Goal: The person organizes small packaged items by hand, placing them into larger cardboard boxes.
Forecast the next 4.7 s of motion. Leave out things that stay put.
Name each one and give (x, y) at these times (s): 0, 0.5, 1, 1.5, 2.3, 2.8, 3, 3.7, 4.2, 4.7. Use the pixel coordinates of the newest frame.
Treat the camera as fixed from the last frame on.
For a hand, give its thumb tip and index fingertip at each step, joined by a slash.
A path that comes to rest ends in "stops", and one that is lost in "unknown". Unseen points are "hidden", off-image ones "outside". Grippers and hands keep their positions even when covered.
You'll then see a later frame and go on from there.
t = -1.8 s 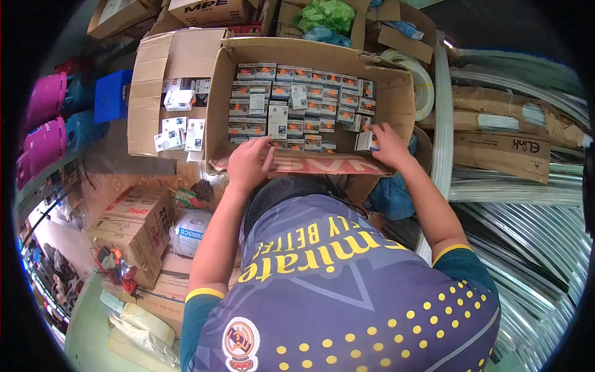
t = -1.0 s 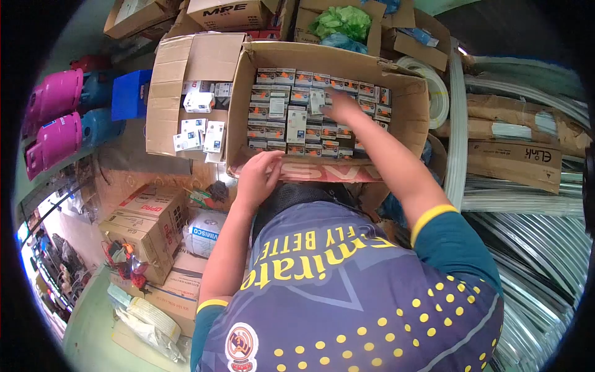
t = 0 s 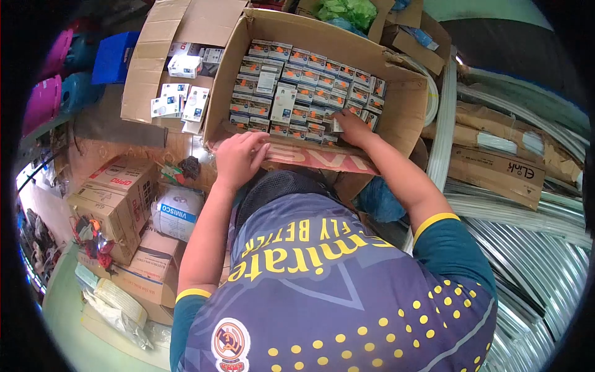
small white light bulb box: hidden hidden hidden hidden hidden hidden (340, 133) (379, 153) (349, 127) (336, 123)
left hand: (267, 146)/(266, 138) (266, 144)/(265, 137) (268, 144)/(268, 136) (334, 152)/(327, 149) (282, 153)/(283, 145) (243, 207)/(243, 197) (248, 203)/(249, 192) (372, 165)/(386, 134) (328, 138)/(315, 82) (257, 163)/(228, 136)
right hand: (343, 134)/(333, 117) (339, 131)/(334, 112) (338, 137)/(338, 114) (338, 134)/(335, 114) (323, 124)/(326, 127) (329, 128)/(331, 127) (344, 131)/(340, 128) (384, 126)/(367, 119) (344, 129)/(353, 114) (329, 126)/(340, 115)

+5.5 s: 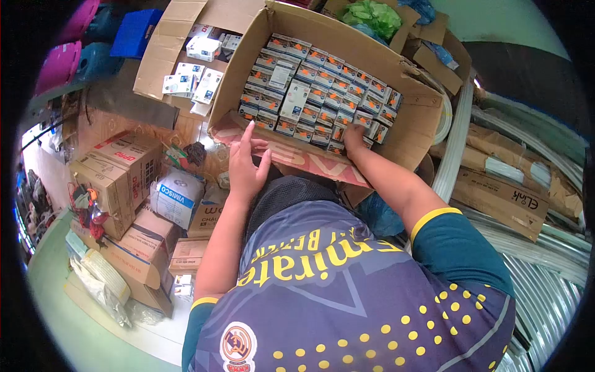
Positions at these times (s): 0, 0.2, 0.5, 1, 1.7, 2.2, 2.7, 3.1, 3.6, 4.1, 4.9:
small white light bulb box: (178, 85) (178, 85) (178, 85) (177, 85) (257, 89) hidden hidden hidden hidden hidden hidden
small white light bulb box: hidden hidden hidden hidden (363, 146) (363, 146) (363, 146) (363, 146) hidden hidden (353, 137)
left hand: (267, 151)/(253, 122) (269, 150)/(257, 121) (272, 152)/(263, 121) (184, 105)/(183, 79) (236, 106)/(251, 59) (357, 133)/(364, 127) (356, 129)/(364, 122) (370, 134)/(377, 124) (171, 61)/(165, 62) (153, 122)/(147, 124) (192, 92)/(174, 81)
right hand: (348, 120)/(354, 124) (347, 119)/(344, 129) (329, 122)/(339, 124) (335, 122)/(345, 134) (387, 157)/(394, 152) (390, 186)/(400, 171) (396, 202)/(404, 185) (389, 199)/(397, 185) (359, 147)/(361, 139) (357, 138)/(353, 129) (358, 145)/(359, 128)

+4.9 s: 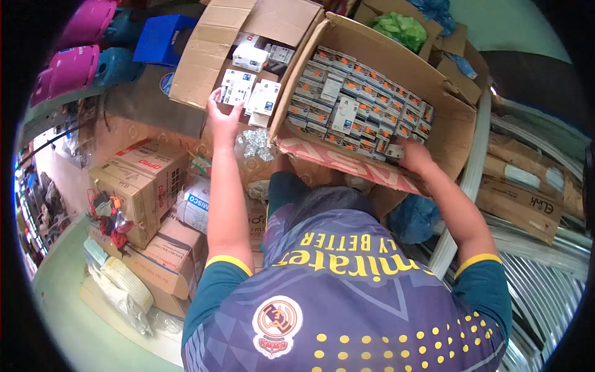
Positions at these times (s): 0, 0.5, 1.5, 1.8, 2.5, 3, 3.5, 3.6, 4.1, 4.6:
small white light bulb box: (395, 151) (437, 154) (412, 146) (396, 140) hidden hidden hidden hidden hidden hidden
small white light bulb box: (230, 87) (241, 99) (241, 99) (241, 99) (239, 106) (232, 112) (387, 172) (416, 176) (410, 156) (414, 154)
left hand: (242, 102)/(221, 89) (371, 141)/(369, 99) (315, 141)/(303, 108) (232, 154)/(210, 139) (233, 119)/(233, 103) (226, 122)/(220, 102) (339, 164)/(351, 127) (375, 174)/(394, 134) (260, 118)/(244, 88) (236, 96)/(235, 66)
right hand: (402, 159)/(401, 142) (428, 175)/(444, 146) (416, 155)/(422, 142) (401, 150)/(405, 135) (434, 167)/(438, 158) (438, 167)/(441, 154) (395, 194)/(412, 148) (398, 188)/(414, 145) (408, 164)/(414, 143) (408, 158)/(413, 147)

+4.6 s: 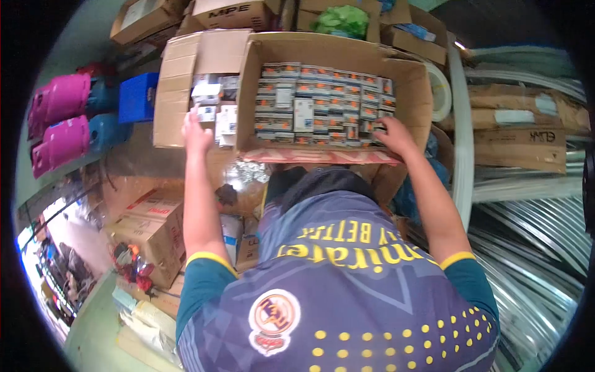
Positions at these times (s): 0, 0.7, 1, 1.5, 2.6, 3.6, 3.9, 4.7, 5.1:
small white light bulb box: (205, 114) (208, 114) (358, 133) (371, 133) (364, 128) (363, 130) (364, 129) (363, 133) (362, 134)
left hand: (205, 130)/(196, 105) (220, 127)/(204, 103) (352, 156)/(361, 113) (269, 131)/(259, 107) (274, 139)/(266, 122) (369, 154)/(359, 150) (370, 155)/(359, 150) (366, 163)/(352, 157) (366, 160)/(352, 154)
right hand: (375, 134)/(377, 122) (378, 153)/(381, 132) (358, 156)/(364, 118) (372, 139)/(375, 122) (367, 138)/(368, 122) (367, 138)/(369, 125) (368, 139)/(369, 124) (365, 145)/(367, 126) (364, 146)/(364, 126)

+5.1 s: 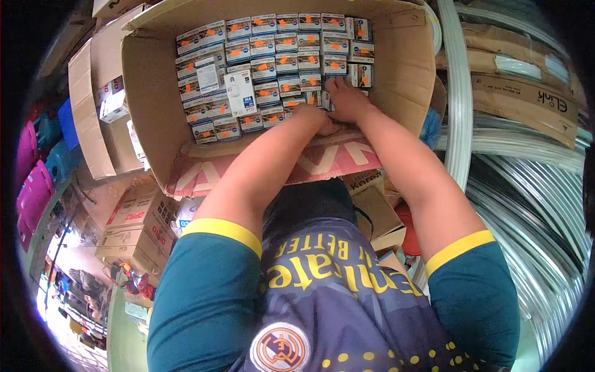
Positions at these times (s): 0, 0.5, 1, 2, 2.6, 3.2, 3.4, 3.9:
small white light bulb box: (241, 93) (241, 93) (241, 93) (354, 109) (343, 107) (159, 50) stops
left hand: (337, 130)/(320, 121) (288, 154)/(293, 133) (137, 188)/(131, 172) (120, 184)/(109, 167) (115, 170)/(101, 160) (126, 152)/(110, 134) (139, 166)/(121, 133) (144, 157)/(130, 121)
right hand: (333, 112)/(330, 85) (337, 101)/(335, 88) (324, 96)/(328, 85) (354, 107)/(369, 93) (343, 103)/(358, 91) (153, 35)/(185, 19) (167, 41)/(195, 25) (205, 97)/(197, 61)

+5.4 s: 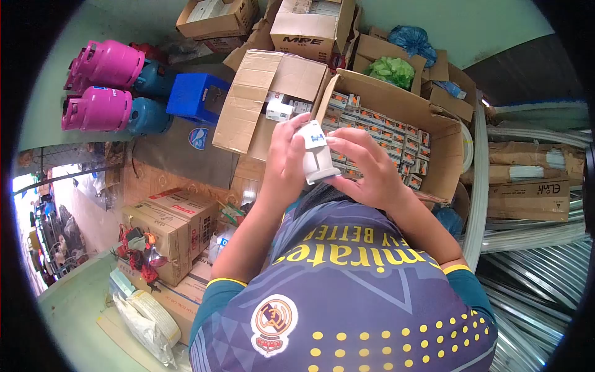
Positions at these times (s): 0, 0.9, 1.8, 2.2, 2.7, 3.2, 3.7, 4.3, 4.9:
small white light bulb box: (315, 152) (372, 173) (382, 173) (375, 169) (358, 134) (346, 121) hidden hidden hidden
small white light bulb box: (290, 147) (290, 147) (290, 147) (290, 147) (290, 147) (287, 146) (328, 141) (337, 123) hidden
small white light bulb box: (279, 111) (279, 111) (279, 111) (279, 111) (279, 111) (279, 111) (279, 111) (282, 112) (330, 133)
left hand: (300, 135)/(307, 118) (390, 198)/(362, 140) (407, 205)/(366, 139) (391, 181)/(365, 140) (312, 151)/(295, 128) (288, 161)/(289, 135) (331, 152)/(317, 124) (273, 125)/(279, 104) (322, 141)/(326, 115)
right hand: (328, 178)/(327, 147) (383, 200)/(393, 187) (396, 194)/(397, 188) (383, 185)/(385, 152) (361, 130)/(361, 128) (355, 126)/(362, 126) (346, 145)/(340, 132) (346, 118)/(344, 124) (344, 147)/(353, 128)

